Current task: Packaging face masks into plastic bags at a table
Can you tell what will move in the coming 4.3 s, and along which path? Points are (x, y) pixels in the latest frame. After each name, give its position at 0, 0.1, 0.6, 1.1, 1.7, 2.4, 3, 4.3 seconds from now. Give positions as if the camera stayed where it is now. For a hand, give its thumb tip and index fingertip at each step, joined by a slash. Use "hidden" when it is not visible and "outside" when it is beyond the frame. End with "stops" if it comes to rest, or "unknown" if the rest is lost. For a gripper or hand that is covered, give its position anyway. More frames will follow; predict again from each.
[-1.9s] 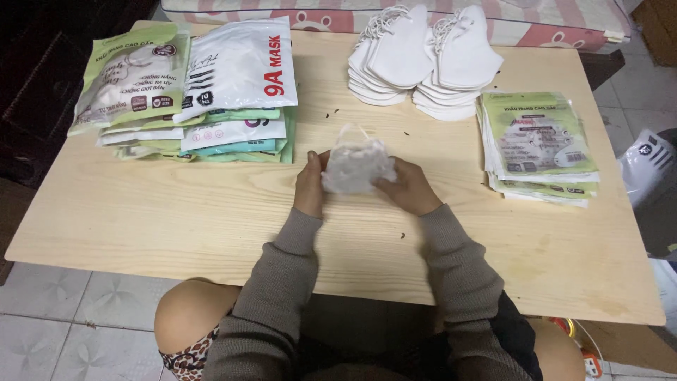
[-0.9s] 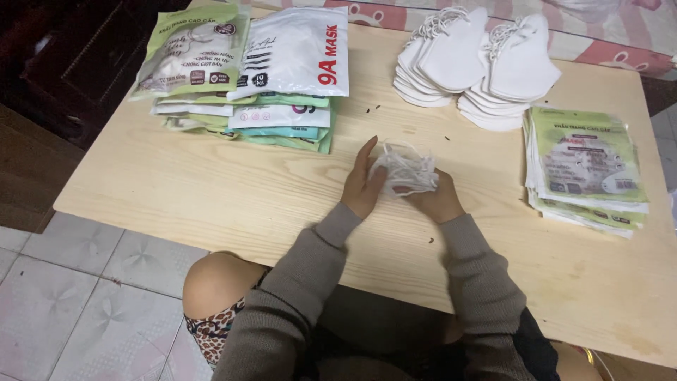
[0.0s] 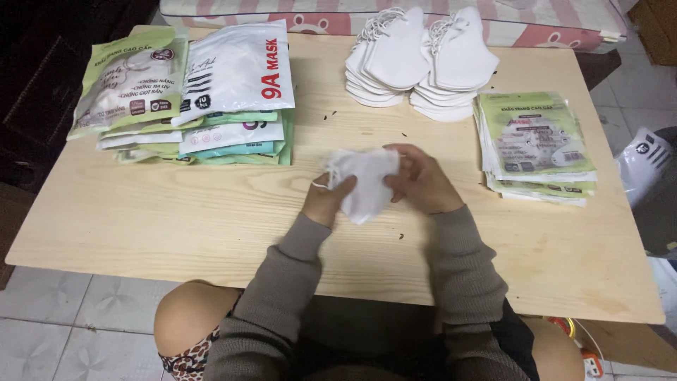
left hand: (358, 175)/(355, 168) (345, 169)/(344, 161) stops
right hand: (387, 181)/(385, 148) (393, 177)/(386, 146) (386, 179)/(380, 157) (384, 174)/(378, 159) (385, 170)/(379, 147) (383, 174)/(382, 143) (385, 171)/(383, 140) (377, 182)/(375, 155)

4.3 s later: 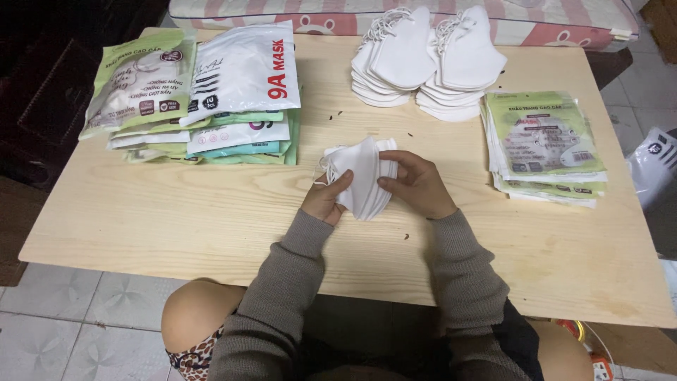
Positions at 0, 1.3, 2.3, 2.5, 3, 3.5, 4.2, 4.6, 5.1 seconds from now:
small bundle of white masks: (362, 177) (366, 175) (357, 167) (352, 166) (349, 157) (347, 155) (344, 154) (329, 148) (385, 194)
green plastic mask bag: (544, 134) (544, 134) (544, 134) (544, 134) (544, 134) (534, 126) (531, 133) (466, 190) (429, 199)
left hand: (353, 170)/(354, 163) (366, 192)/(339, 152) (348, 185)/(345, 167) (346, 175)/(339, 159) (347, 181)/(342, 163) (342, 175)/(343, 166) (340, 172)/(340, 164) (332, 174)/(329, 155) (375, 217)/(381, 212)
right hand: (381, 183)/(379, 156) (373, 193)/(386, 141) (373, 181)/(384, 142) (373, 174)/(387, 137) (532, 173)/(530, 155) (513, 179)/(505, 151) (498, 173)/(500, 170) (414, 183)/(413, 169) (396, 199)/(391, 177)

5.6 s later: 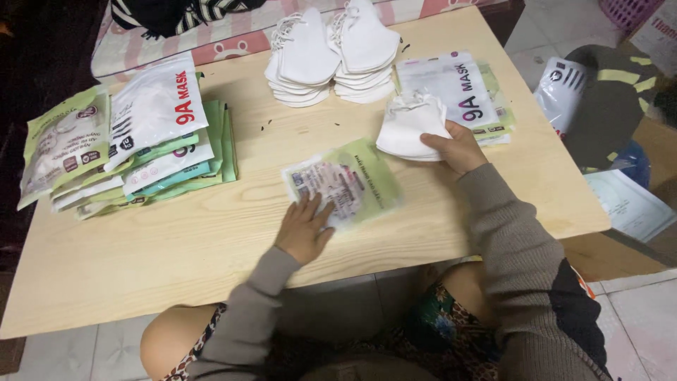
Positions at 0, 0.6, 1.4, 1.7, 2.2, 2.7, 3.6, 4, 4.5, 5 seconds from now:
small bundle of white masks: (411, 128) (396, 143) (388, 151) (361, 170) (354, 183) (351, 187) hidden hidden hidden hidden
green plastic mask bag: (344, 186) (314, 192) (310, 195) (304, 195) (302, 189) (304, 188) (325, 201) (341, 226) (335, 201) (334, 206)
left hand: (333, 232)/(333, 205) (359, 199)/(347, 189) (346, 203)/(338, 182) (338, 191)/(335, 192) (330, 184)/(326, 178) (342, 186)/(338, 165) (354, 200)/(339, 173) (322, 193)/(320, 190) (287, 195)/(289, 194) (296, 201)/(280, 181)
right hand: (422, 136)/(427, 123) (401, 151)/(404, 139) (393, 159)/(395, 148) (363, 179)/(366, 165) (357, 192)/(359, 185) (341, 201)/(342, 198) (352, 208)/(349, 205) (354, 211)/(342, 202) (360, 192)/(356, 163) (359, 186)/(358, 155)

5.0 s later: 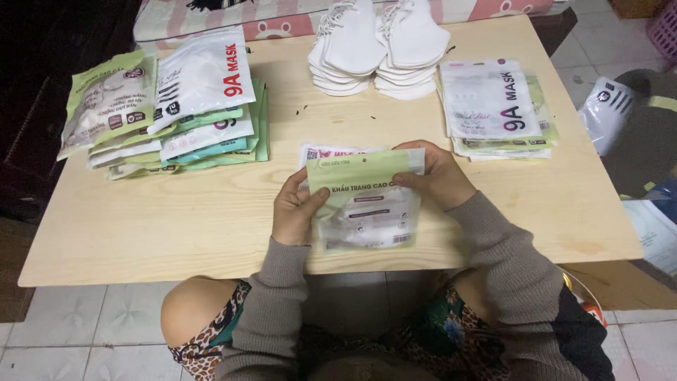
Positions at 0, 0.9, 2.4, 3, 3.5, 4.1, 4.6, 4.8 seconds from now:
green plastic mask bag: (364, 199) (378, 187) (148, 85) stops
white plastic bag with red 9A MASK print: (323, 153) (323, 153) (235, 183) (303, 194) (346, 197) (475, 137) stops
left hand: (327, 190)/(313, 167) (335, 195)/(318, 170) (293, 183)/(302, 175) (278, 186)/(268, 178) (322, 201)/(312, 187) (320, 194)/(316, 184) (322, 193)/(319, 184) (325, 198)/(320, 188)
right hand: (392, 183)/(394, 151) (390, 173)/(397, 146) (181, 69)/(199, 28) (346, 180)/(372, 144) (382, 177)/(398, 150) (452, 94)/(449, 64) (329, 84)/(337, 29) (337, 83)/(333, 39)

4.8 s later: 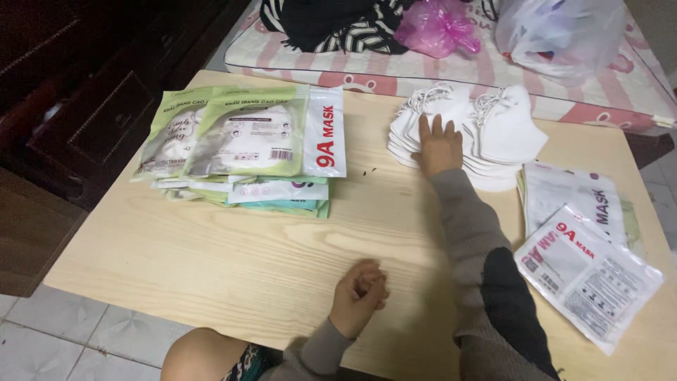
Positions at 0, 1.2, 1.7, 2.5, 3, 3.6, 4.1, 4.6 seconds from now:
loose stack of white masks: (432, 119) (419, 233) (410, 242) (430, 252) (449, 266) stops
single white folded mask: hidden hidden hidden hidden (425, 231) (425, 235) (400, 260) (396, 281)
left hand: (381, 282)/(377, 268) (344, 266)/(338, 255) (348, 268)/(341, 255) (353, 271)/(348, 258) (377, 259)/(372, 247) (375, 236)/(375, 228) (395, 254)/(385, 224) (389, 254)/(394, 248)
right hand: (414, 156)/(424, 115) (445, 186)/(440, 171) (378, 239)/(387, 197) (404, 255)/(399, 227) (445, 223)/(458, 211) (453, 226)/(459, 216) (410, 248)/(411, 238) (452, 228)/(470, 217)

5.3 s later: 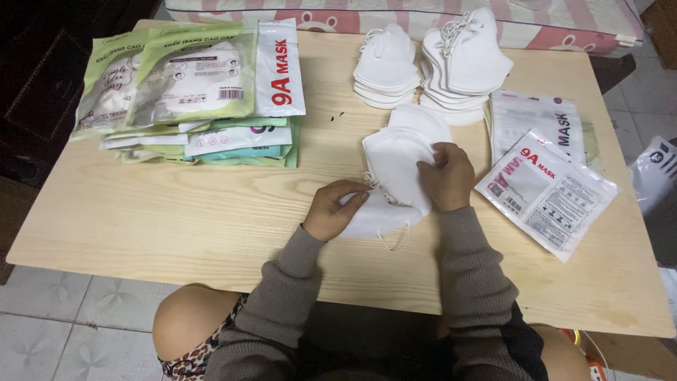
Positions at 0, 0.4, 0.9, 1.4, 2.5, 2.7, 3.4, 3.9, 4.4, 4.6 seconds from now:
single white folded mask: (400, 167) (385, 185) (380, 207) (374, 209) (381, 219) (380, 219) (381, 221) (384, 216) hidden hidden
single white folded mask: hidden hidden (392, 162) (392, 162) (392, 162) (392, 162) (397, 169) (374, 189) (380, 210) (382, 213)
right hand: (422, 165)/(435, 149) (397, 174)/(402, 163) (384, 189)/(374, 185) (379, 199)/(372, 195) (432, 156)/(432, 155) (429, 151)/(433, 150) (421, 166)/(429, 158) (389, 187)/(397, 171) (386, 195)/(378, 188) (385, 197)/(377, 189)

